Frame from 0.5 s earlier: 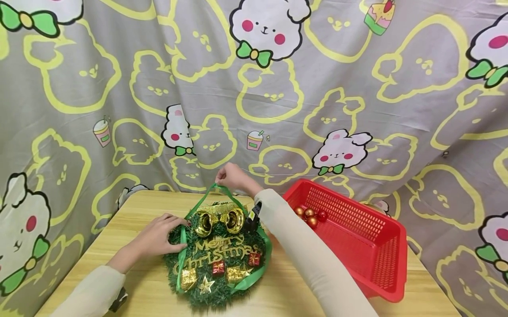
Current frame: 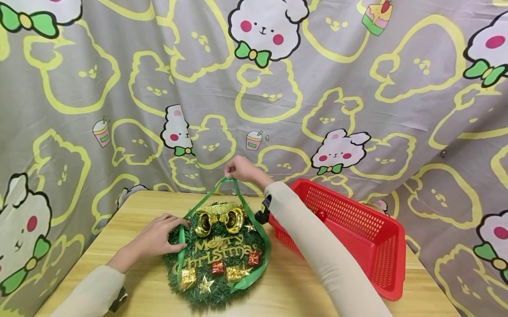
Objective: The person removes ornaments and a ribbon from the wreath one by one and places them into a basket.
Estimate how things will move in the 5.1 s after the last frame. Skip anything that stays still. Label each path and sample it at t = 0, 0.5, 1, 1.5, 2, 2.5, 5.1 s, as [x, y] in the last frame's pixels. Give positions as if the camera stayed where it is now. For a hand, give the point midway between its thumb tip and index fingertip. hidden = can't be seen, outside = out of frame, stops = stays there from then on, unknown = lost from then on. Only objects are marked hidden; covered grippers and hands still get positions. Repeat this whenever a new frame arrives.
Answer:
green satin ribbon: [247, 209] [251, 205] [258, 205] [266, 200] [285, 203] [296, 201] hidden
right hand: [227, 179] [236, 168] [252, 158] [275, 150] [307, 149] [332, 161] unknown

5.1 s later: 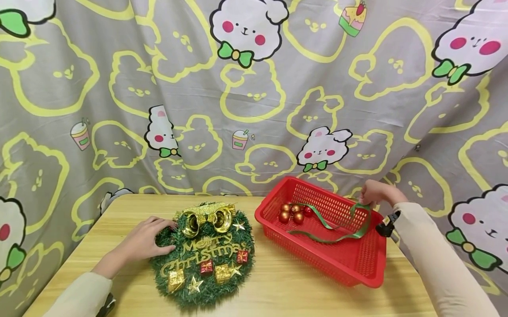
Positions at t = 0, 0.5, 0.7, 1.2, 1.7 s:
green satin ribbon: hidden [332, 228] [324, 223] [313, 226] [314, 227]

